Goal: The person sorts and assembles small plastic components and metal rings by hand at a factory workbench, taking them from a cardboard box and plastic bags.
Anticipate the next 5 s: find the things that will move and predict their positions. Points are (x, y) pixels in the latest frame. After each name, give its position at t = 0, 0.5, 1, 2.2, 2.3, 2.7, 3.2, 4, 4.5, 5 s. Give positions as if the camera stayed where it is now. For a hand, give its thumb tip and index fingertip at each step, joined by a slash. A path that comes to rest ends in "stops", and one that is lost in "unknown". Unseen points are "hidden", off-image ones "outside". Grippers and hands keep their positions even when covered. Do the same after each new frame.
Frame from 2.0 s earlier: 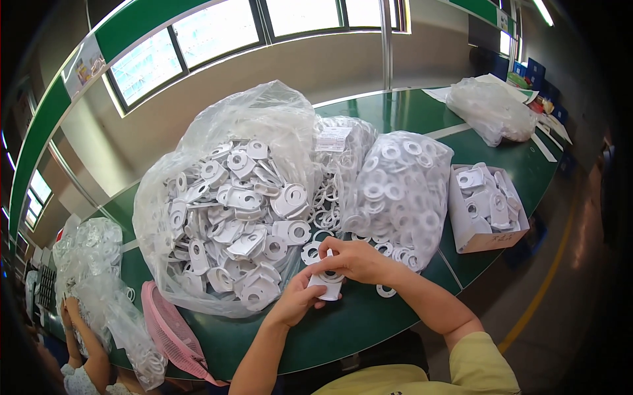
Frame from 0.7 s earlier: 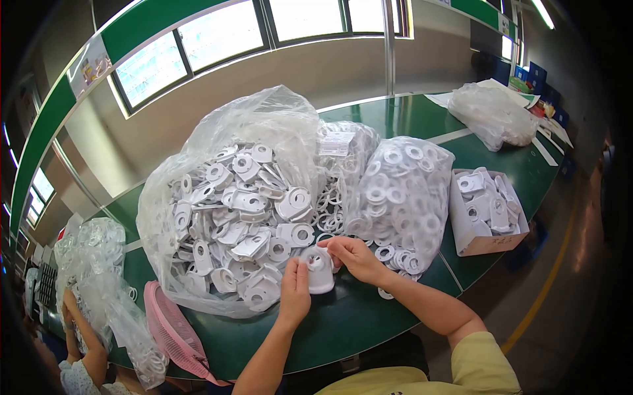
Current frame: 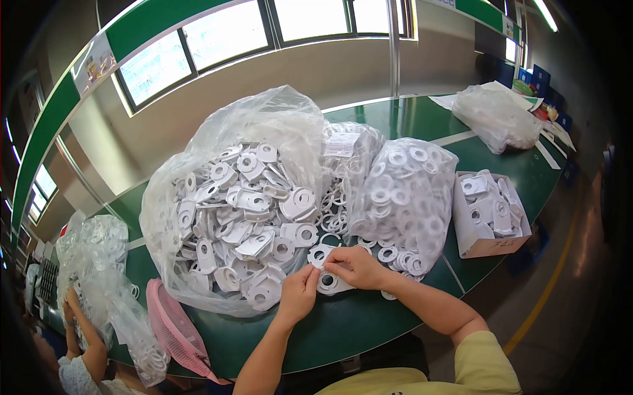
white plastic plate with hole: (333, 282) (325, 266) (328, 267) (343, 272) (372, 244) (508, 188) hidden hidden hidden hidden
white plastic plate with hole: hidden hidden hidden hidden hidden hidden (298, 266) (313, 272) (313, 276) (320, 273)
white plastic washer: (390, 292) (390, 292) (390, 292) (390, 292) (390, 292) (390, 292) (390, 292) (317, 261) (307, 266) (316, 265)
thin white split ring: hidden hidden hidden hidden (360, 256) (360, 256) (360, 256) (360, 256) (360, 256) (345, 241)
left hand: (317, 271)/(315, 278) (334, 277)/(320, 264) (333, 279)/(324, 265) (334, 284)/(324, 264) (312, 279)/(300, 263) (285, 294)/(268, 276) (287, 263)/(283, 253) (302, 266)/(316, 256) (300, 262)/(315, 261) (322, 279)/(324, 261)
right hand: (328, 268)/(328, 266) (329, 252)/(330, 254) (329, 264)/(331, 254) (338, 249)/(347, 251) (376, 222)/(377, 223) (515, 178)/(514, 176) (408, 275)/(396, 264) (321, 277)/(315, 253) (346, 235)/(347, 226) (350, 248)/(356, 248)

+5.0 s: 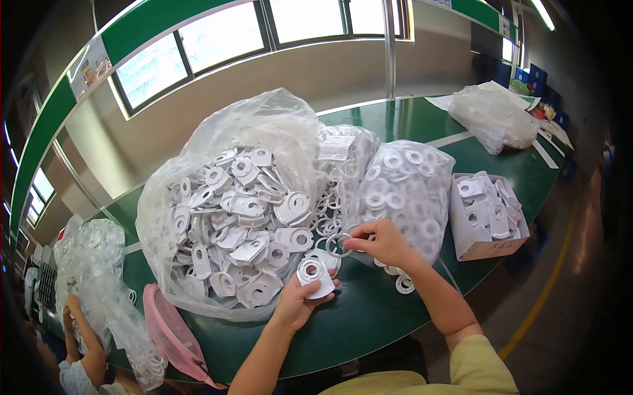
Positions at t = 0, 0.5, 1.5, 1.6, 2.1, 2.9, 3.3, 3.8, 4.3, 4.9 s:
white plastic plate with hole: (315, 277) (326, 280) (330, 297) (330, 299) (333, 285) (325, 275) (315, 272) (478, 168) hidden hidden
white plastic washer: (312, 270) (323, 271) (332, 289) (332, 290) (325, 282) (324, 268) (313, 263) (479, 160) hidden hidden
thin white split ring: (340, 245) (324, 270) (332, 287) (332, 288) (325, 281) hidden hidden hidden hidden hidden
left hand: (318, 283)/(320, 265) (327, 293)/(328, 267) (323, 280)/(322, 283) (321, 279)/(320, 285) (314, 273)/(321, 275) (334, 284)/(317, 270) (323, 282)/(314, 267) (264, 261)/(249, 247) (241, 263)/(236, 256) (297, 272)/(297, 254)
right hand: (346, 253)/(352, 252) (329, 260)/(336, 263) (328, 276)/(329, 273) (327, 278)/(330, 274) (326, 269)/(320, 268) (327, 258)/(330, 257) (322, 262)/(320, 256) (490, 158)/(488, 151) (443, 206)/(441, 197) (335, 249)/(331, 249)

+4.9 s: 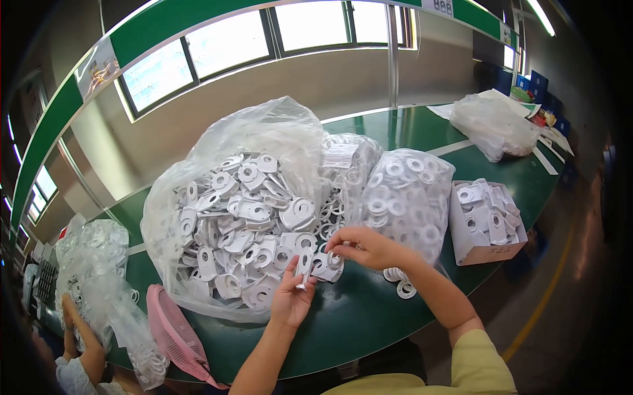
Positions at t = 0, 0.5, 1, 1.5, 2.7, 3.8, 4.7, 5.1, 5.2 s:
white plastic plate with hole: (304, 269) (309, 285) (324, 279) (287, 270) (281, 268) (324, 280) (325, 287) (329, 282) (330, 283)
white plastic washer: (335, 260) (317, 280) (322, 268) (282, 262) (276, 259) (323, 272) (322, 278) (322, 281) (324, 283)
thin white split ring: (330, 250) (330, 250) (328, 250) (326, 251) (322, 317) (325, 269) (322, 276) (322, 280) (323, 282)
left hand: (301, 275)/(301, 257) (315, 278)/(329, 284) (305, 266)/(329, 267) (280, 262)/(285, 256) (278, 264)/(277, 256) (326, 284)/(326, 267) (311, 274)/(316, 278) (310, 273)/(320, 276) (315, 275)/(320, 281)
right hand: (339, 253)/(335, 253) (319, 273)/(317, 268) (321, 268)/(320, 257) (331, 272)/(333, 257) (332, 318)/(324, 306) (333, 261)/(332, 261) (326, 265)/(326, 264) (326, 267)/(323, 267) (326, 272)/(324, 271)

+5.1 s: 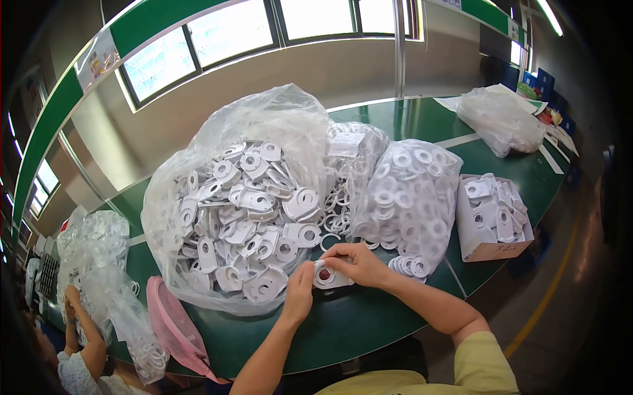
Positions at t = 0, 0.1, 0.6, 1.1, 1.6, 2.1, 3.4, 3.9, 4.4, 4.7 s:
white plastic plate with hole: (332, 276) (333, 277) (323, 270) (327, 273) (453, 198) (490, 221) stops
white plastic plate with hole: hidden hidden hidden hidden hidden (244, 248) (313, 271) (324, 276) (305, 269) (316, 274)
white plastic washer: (324, 275) (326, 277) (315, 263) (321, 266) hidden hidden hidden hidden hidden hidden
white plastic washer: hidden hidden hidden hidden hidden hidden (365, 249) (322, 267) (304, 260) (314, 264)
left hand: (313, 266)/(323, 269) (317, 268)/(323, 274) (324, 270)/(314, 258) (333, 279)/(321, 262) (259, 261)/(253, 245) (248, 255)/(243, 251) (292, 257)/(316, 254) (321, 268)/(330, 262) (310, 264)/(309, 254) (322, 270)/(322, 260)
right hand: (329, 260)/(326, 260) (329, 265)/(327, 264) (325, 259)/(325, 261) (328, 267)/(331, 262) (459, 182)/(458, 170) (488, 211)/(490, 202) (371, 258)/(372, 253) (332, 261)/(330, 265) (338, 256)/(336, 250) (328, 266)/(325, 255)

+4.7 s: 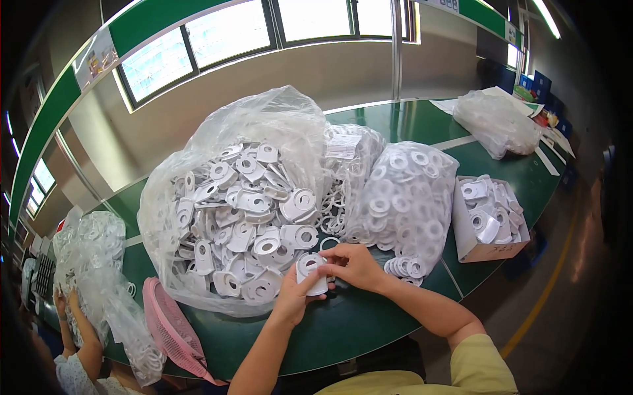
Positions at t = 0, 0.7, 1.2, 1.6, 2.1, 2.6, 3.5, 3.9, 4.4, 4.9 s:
white plastic plate with hole: (313, 276) (316, 277) (309, 272) (314, 272) (322, 275) (333, 275) (340, 271) (341, 262) (348, 272) (352, 249)
white plastic washer: (311, 266) (311, 265) (307, 263) (313, 262) (322, 265) (331, 269) hidden hidden hidden hidden
thin white split ring: (329, 246) (329, 246) (331, 236) (316, 260) (323, 264) hidden hidden hidden hidden hidden
left hand: (319, 271)/(318, 261) (314, 270)/(321, 263) (312, 274)/(313, 259) (317, 282)/(317, 258) (325, 285)/(326, 261) (333, 279)/(332, 263) (329, 259)/(329, 260) (323, 249)/(331, 255) (331, 258)/(328, 263) (347, 267)/(330, 247)
right hand: (324, 268)/(322, 257) (327, 275)/(322, 264) (340, 249)/(340, 244) (332, 257)/(327, 256) (333, 260)/(328, 255) (338, 255)/(335, 252) (344, 242)/(343, 244) (348, 239)/(346, 242) (346, 257)/(342, 256) (351, 235)/(351, 233)

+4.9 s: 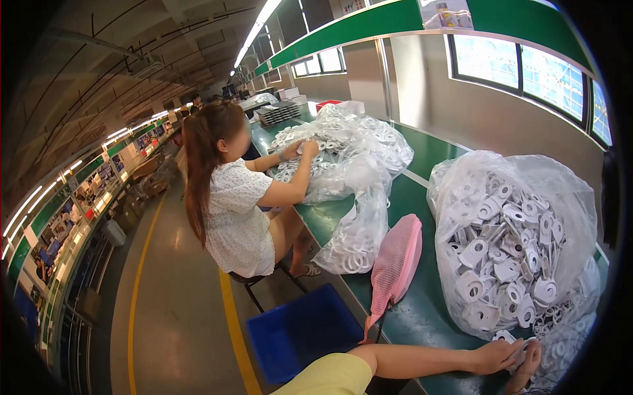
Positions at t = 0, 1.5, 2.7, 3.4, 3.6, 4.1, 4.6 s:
white plastic plate with hole: hidden hidden (490, 333) (502, 336) (503, 329) (505, 334) (511, 338)
white plastic washer: (519, 364) (519, 364) (508, 358) (513, 329) (512, 321) (515, 328) (522, 331)
thin white split ring: hidden hidden hidden hidden hidden (552, 320) (521, 330)
left hand: (511, 360)/(520, 337) (491, 311)/(499, 303) (494, 318)/(497, 305) (509, 328)/(509, 330) (510, 318)/(511, 321) (507, 336)/(512, 329) (503, 349)/(515, 333)

